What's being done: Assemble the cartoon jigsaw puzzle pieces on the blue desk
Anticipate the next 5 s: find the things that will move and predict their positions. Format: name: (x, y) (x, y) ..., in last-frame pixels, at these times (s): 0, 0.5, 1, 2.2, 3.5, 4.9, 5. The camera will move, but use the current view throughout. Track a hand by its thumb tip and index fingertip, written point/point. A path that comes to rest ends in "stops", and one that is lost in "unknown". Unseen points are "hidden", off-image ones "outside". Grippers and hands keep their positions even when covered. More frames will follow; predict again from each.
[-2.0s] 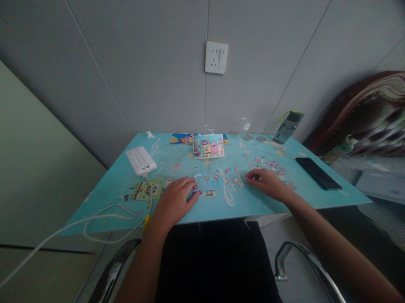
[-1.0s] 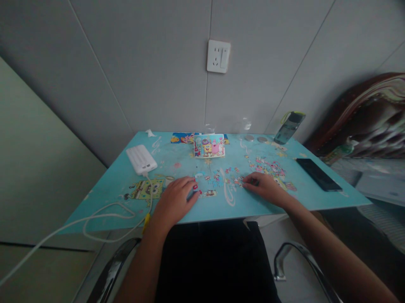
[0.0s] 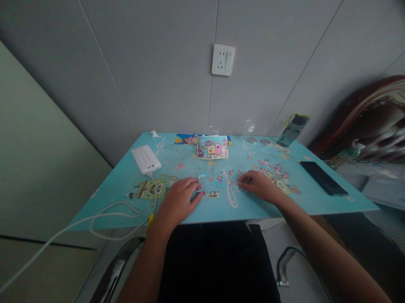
small jigsaw piece: hidden (230, 171) (231, 172) (222, 195) hidden hidden hidden
right hand: (240, 184)/(240, 183) (234, 173)/(229, 170) (233, 172)/(234, 172) (224, 197)/(224, 194) (255, 186)/(252, 184) (249, 183)/(248, 182) (249, 183)/(249, 183)

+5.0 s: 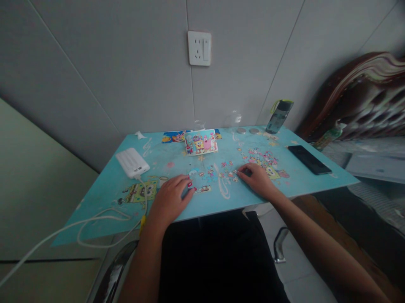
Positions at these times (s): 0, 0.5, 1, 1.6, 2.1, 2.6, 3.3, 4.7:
small jigsaw piece: (237, 172) (238, 169) (237, 170) (238, 170) (239, 169) (238, 170) (210, 184) hidden
right hand: (239, 173)/(239, 172) (241, 171)/(239, 171) (240, 173)/(238, 172) (241, 171)/(238, 171) (243, 169)/(240, 171) (241, 169)/(237, 168) (214, 184)/(208, 185) (236, 165)/(234, 164)

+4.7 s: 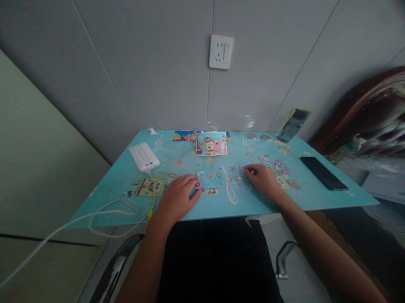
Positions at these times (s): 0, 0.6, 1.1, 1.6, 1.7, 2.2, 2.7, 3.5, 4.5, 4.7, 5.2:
small jigsaw piece: hidden (232, 169) (227, 177) (222, 188) (221, 188) (220, 188) (249, 174) hidden hidden hidden hidden
right hand: (245, 171)/(243, 169) (234, 171)/(233, 168) (229, 177)/(228, 178) (224, 188)/(223, 189) (224, 188)/(223, 189) (222, 187)/(222, 189) (253, 175)/(251, 175) (251, 187)/(247, 184) (251, 187)/(247, 184) (251, 187)/(247, 185) (253, 186)/(248, 181)

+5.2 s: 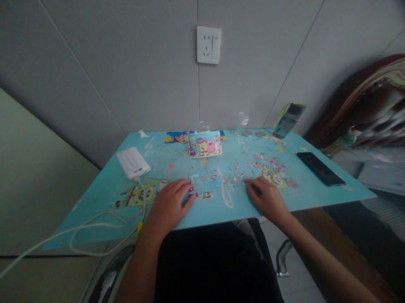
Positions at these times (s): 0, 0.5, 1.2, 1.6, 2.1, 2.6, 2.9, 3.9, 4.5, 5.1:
small white and pink jigsaw piece: hidden hidden (233, 184) (220, 189) (216, 194) stops
right hand: (249, 187)/(245, 182) (235, 181)/(231, 177) (235, 183)/(236, 184) (221, 188)/(220, 188) (219, 191)/(214, 196) (221, 196)/(217, 190) (220, 195)/(218, 194) stops

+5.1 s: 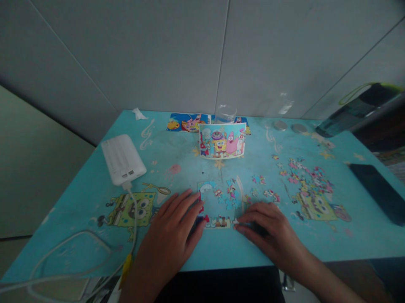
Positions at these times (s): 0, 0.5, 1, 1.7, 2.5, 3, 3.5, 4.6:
small white and pink jigsaw piece: (235, 222) (235, 222) (235, 222) (235, 221) (236, 222) (236, 225) (235, 224) (251, 172)
right hand: (241, 228)/(239, 224) (240, 227)/(238, 224) (241, 228)/(238, 224) (241, 227)/(238, 224) (241, 228)/(239, 224) (242, 233)/(238, 227) (241, 233)/(238, 227) (254, 177)/(252, 174)

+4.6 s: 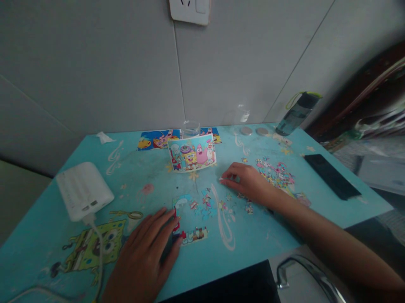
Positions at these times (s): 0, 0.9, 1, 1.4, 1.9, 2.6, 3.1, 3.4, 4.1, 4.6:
small multicolored jigsaw piece: hidden hidden hidden hidden hidden (206, 198) (207, 207) (206, 232) (209, 230) (209, 229)
right hand: (223, 184)/(222, 180) (229, 182)/(225, 180) (228, 184)/(223, 183) (226, 188)/(220, 187) (210, 206)/(203, 199) (210, 202)/(206, 201) (216, 209)/(204, 209) (210, 237)/(204, 231) (214, 238)/(209, 227) (226, 225)/(217, 219)

